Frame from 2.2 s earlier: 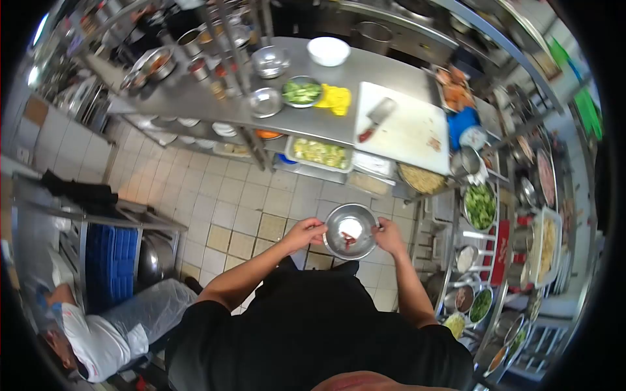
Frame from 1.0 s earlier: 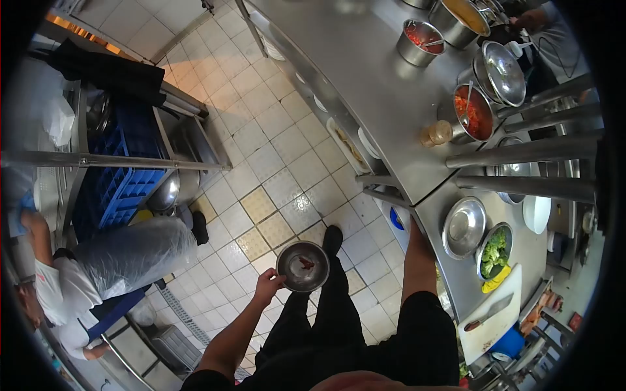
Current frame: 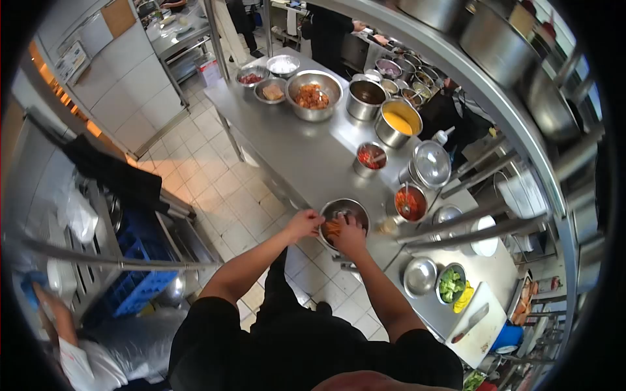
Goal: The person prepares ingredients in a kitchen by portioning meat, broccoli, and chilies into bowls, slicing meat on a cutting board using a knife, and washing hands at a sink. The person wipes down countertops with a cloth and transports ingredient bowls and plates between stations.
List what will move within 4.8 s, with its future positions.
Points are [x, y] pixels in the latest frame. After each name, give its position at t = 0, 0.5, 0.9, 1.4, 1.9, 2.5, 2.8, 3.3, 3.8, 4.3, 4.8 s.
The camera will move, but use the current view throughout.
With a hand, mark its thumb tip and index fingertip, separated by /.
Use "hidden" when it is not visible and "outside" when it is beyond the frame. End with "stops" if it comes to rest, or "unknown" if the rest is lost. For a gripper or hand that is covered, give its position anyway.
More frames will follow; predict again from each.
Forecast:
small steel bowl with dried chilies: [344, 224] [339, 189] stops
bunch of carrot strips: [333, 229] [329, 191] stops
steel colander: [314, 94] [306, 88] [298, 86] [267, 136] [299, 170] [313, 183] [305, 184] [307, 191] [293, 175] [210, 181] [227, 227]
brown fried meat pieces: [311, 97] [302, 91] [298, 89] [270, 145] [302, 176] [312, 192] [301, 193] [301, 198] [292, 183] [215, 185] [234, 231]
seasoning shaker: [387, 227] [387, 227] [387, 227] [387, 227] [386, 207] [337, 168] [332, 174] [331, 174] [384, 212] stops
left hand: [322, 217]/[321, 220] [281, 80]/[278, 79] [277, 71]/[278, 73] [239, 139]/[240, 136] [270, 185]/[272, 181] [279, 197]/[281, 193] [268, 194]/[271, 189] [269, 195]/[273, 191] [252, 182]/[256, 176] [187, 202]/[187, 195] [206, 242]/[206, 236]
right hand: [332, 238]/[341, 217] [319, 186]/[338, 170] [321, 181]/[344, 164] [359, 229]/[373, 224] [387, 214]/[401, 205] [346, 179]/[337, 168] [341, 184]/[332, 167] [339, 183]/[332, 168] [369, 215]/[390, 213] [338, 241]/[347, 242] [351, 225]/[353, 225]

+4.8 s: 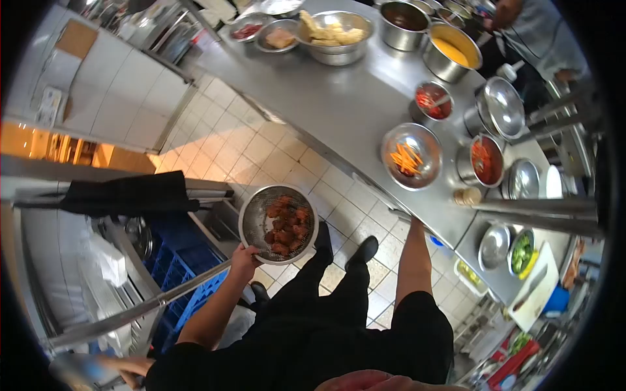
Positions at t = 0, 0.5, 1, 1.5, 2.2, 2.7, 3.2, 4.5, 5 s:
steel colander: [279, 224] [259, 167] [318, 87] [333, 66] [258, 66] [263, 50] [322, 22] [332, 20] [332, 20]
brown fried meat pieces: [288, 226] [268, 172] [316, 89] [342, 105] [333, 99] stops
white square dish: hidden [338, 210] [343, 120] [338, 112] [333, 99] stops
steel colander of pale battered pieces: [335, 33] [335, 33] [335, 33] [335, 33] [339, 33] [353, 7] [405, 58] [420, 135] [420, 135]
steel bowl of broccoli: [521, 252] [521, 252] [521, 252] [521, 252] [521, 252] [521, 252] [521, 252] [521, 290] [211, 84]
left hand: [258, 250]/[256, 241] [225, 193]/[227, 185] [277, 98]/[277, 92] [293, 84]/[293, 77] [226, 94]/[227, 87] [222, 61]/[227, 60] [293, 31]/[295, 41] [365, 149]/[361, 154] [168, 82]/[179, 89]
right hand: [418, 190]/[420, 189] [358, 222]/[361, 219] [359, 123]/[367, 125] [365, 98]/[387, 96] [356, 38]/[367, 50] [380, 17]/[385, 14] [433, 100]/[438, 99] [514, 316]/[514, 313] [234, 87]/[243, 83]

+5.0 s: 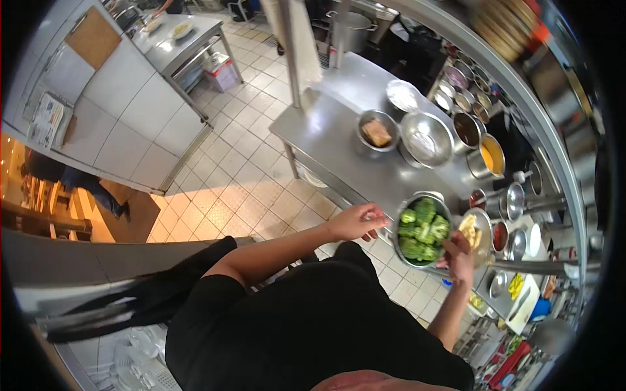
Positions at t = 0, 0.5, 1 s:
steel bowl of broccoli: [424, 231] [245, 96] [164, 37]
left hand: [386, 221]/[383, 222] [219, 100]/[218, 101] [154, 41]/[154, 42]
right hand: [447, 241]/[448, 237] [264, 76]/[268, 80] [200, 21]/[203, 24]

